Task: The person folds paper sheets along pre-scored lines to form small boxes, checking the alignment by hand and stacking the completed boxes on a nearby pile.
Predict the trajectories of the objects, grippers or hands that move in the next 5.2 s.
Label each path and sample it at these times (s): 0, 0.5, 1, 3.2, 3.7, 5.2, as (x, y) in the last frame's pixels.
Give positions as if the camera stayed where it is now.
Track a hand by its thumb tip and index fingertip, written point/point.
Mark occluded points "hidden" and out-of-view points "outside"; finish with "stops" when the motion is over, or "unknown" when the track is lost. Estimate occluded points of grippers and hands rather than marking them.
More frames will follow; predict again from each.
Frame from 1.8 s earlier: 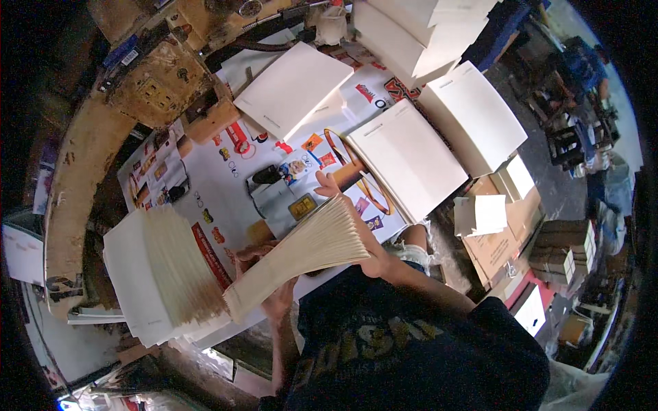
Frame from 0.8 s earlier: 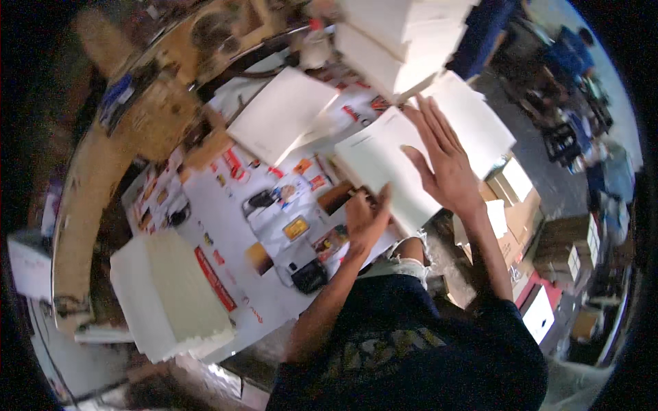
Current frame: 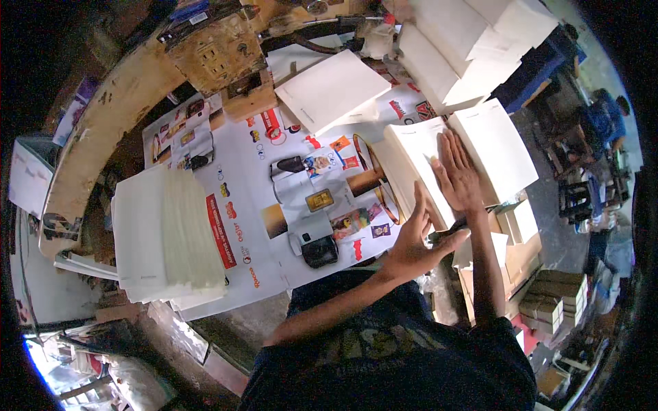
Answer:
bundle of white folded paper sheets: (143, 233) (143, 233) (148, 232) (291, 221) (281, 221) (305, 232)
left hand: (458, 235)/(415, 183) (174, 214)/(163, 199) (141, 255)/(131, 250) (268, 263)/(233, 217) (261, 265)/(222, 224) (278, 244)/(263, 232)
right hand: (434, 159)/(444, 133) (436, 159)/(446, 132) (334, 226)/(332, 202) outside (269, 178)/(212, 39) (323, 236)/(331, 209)

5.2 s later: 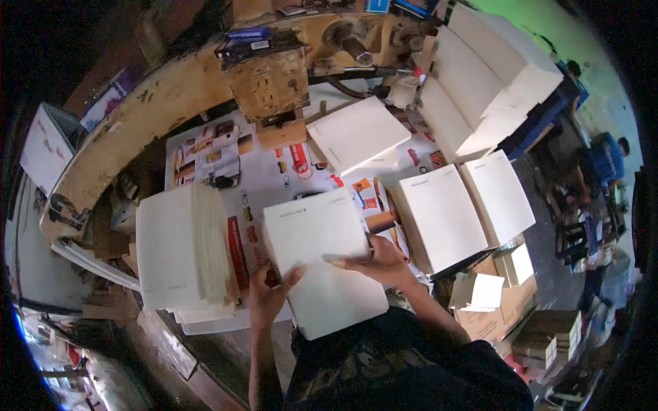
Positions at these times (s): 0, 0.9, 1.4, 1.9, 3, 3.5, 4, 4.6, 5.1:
bundle of white folded paper sheets: (324, 262) (315, 233) (317, 239) (317, 239) (315, 234) (315, 234) (314, 233) (312, 234) (304, 223)
left hand: (300, 270)/(285, 257) (307, 260)/(267, 230) (307, 266)/(266, 239) (308, 265)/(265, 238) (307, 264)/(259, 238) (306, 263)/(270, 241) (305, 262)/(267, 240) (299, 266)/(252, 239) (262, 254)/(230, 241)
right hand: (344, 267)/(351, 243) (438, 82)/(437, 56) (439, 11)/outside (457, 7)/outside (440, 19)/(438, 1) (440, 19)/outside (440, 21)/(438, 5) (417, 33)/(418, 25) (463, 335)/(404, 247)

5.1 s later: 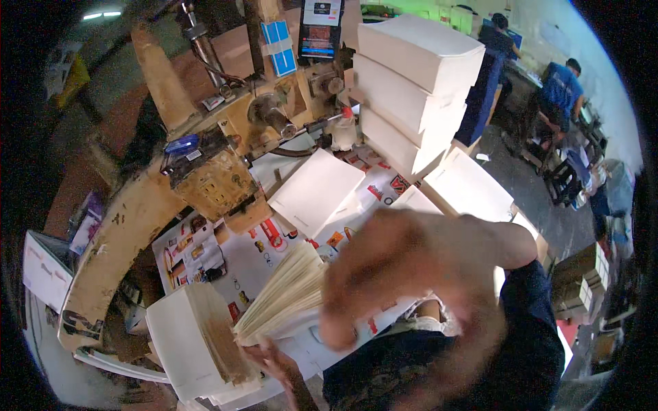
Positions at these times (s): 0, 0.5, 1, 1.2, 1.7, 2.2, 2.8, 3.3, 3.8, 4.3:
bundle of white folded paper sheets: (289, 295) (290, 290) (296, 293) (298, 296) (294, 296) (296, 297) (295, 296) (274, 302) (284, 332) (287, 321)
left hand: (261, 334)/(232, 330) (243, 330)/(230, 321) (256, 333)/(244, 327) (254, 334)/(247, 328) (245, 333)/(244, 319) (244, 333)/(243, 322) (303, 329)/(251, 320) (309, 343)/(249, 329) (317, 343)/(274, 324) (314, 327)/(262, 319)
right hand: (399, 383)/(333, 328) (335, 51)/(326, 29) (340, 48)/(335, 35) (341, 46)/(336, 31) (342, 59)/(336, 45) (340, 53)/(333, 39) (301, 134)/(284, 89) (273, 341)/(249, 272) (283, 341)/(245, 276) (290, 319)/(262, 257)

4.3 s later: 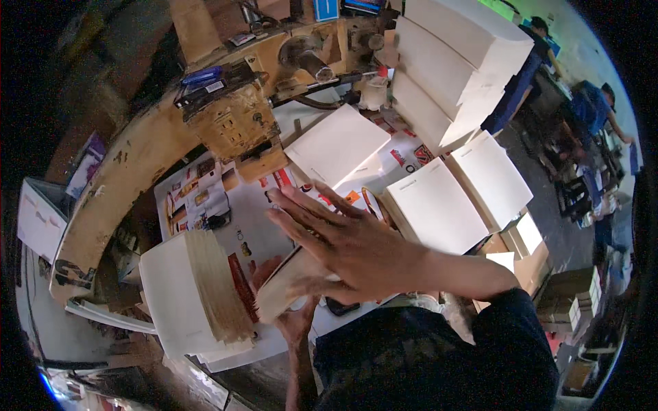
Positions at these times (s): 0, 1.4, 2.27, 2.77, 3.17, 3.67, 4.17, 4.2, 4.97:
bundle of white folded paper sheets: (295, 279) (316, 261) (316, 259) (314, 257) (300, 251) (295, 262) (301, 278) (305, 273) (329, 300)
left hand: (320, 289)/(266, 273) (318, 283)/(282, 271) (306, 286)/(279, 270) (298, 295)/(274, 280) (297, 274)/(287, 272) (285, 298)/(273, 291) (315, 318)/(283, 297) (309, 319)/(269, 299) (307, 316)/(292, 299)
right hand: (304, 279)/(284, 204) outside outside (356, 225)/(354, 194) (333, 271)/(335, 224) (343, 276)/(346, 230) (362, 295)/(358, 246) (362, 292)/(360, 238) (355, 298)/(347, 242)

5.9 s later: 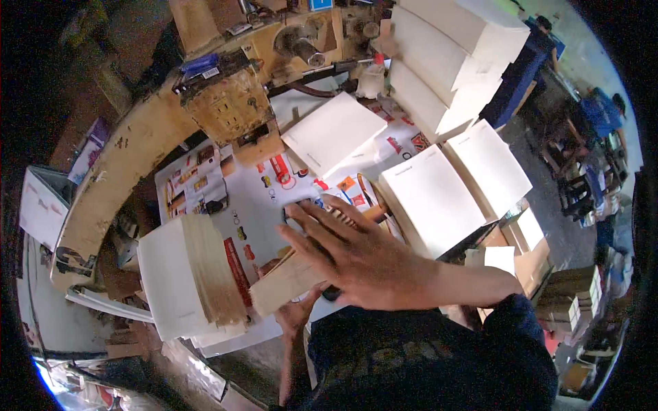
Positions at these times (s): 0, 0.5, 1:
bundle of white folded paper sheets: (298, 273) (314, 285) (326, 278)
left hand: (322, 282)/(282, 260) (269, 320)/(256, 301) (314, 319)/(289, 296)
right hand: (335, 293)/(293, 212) (361, 298)/(358, 260) (370, 288)/(361, 261)

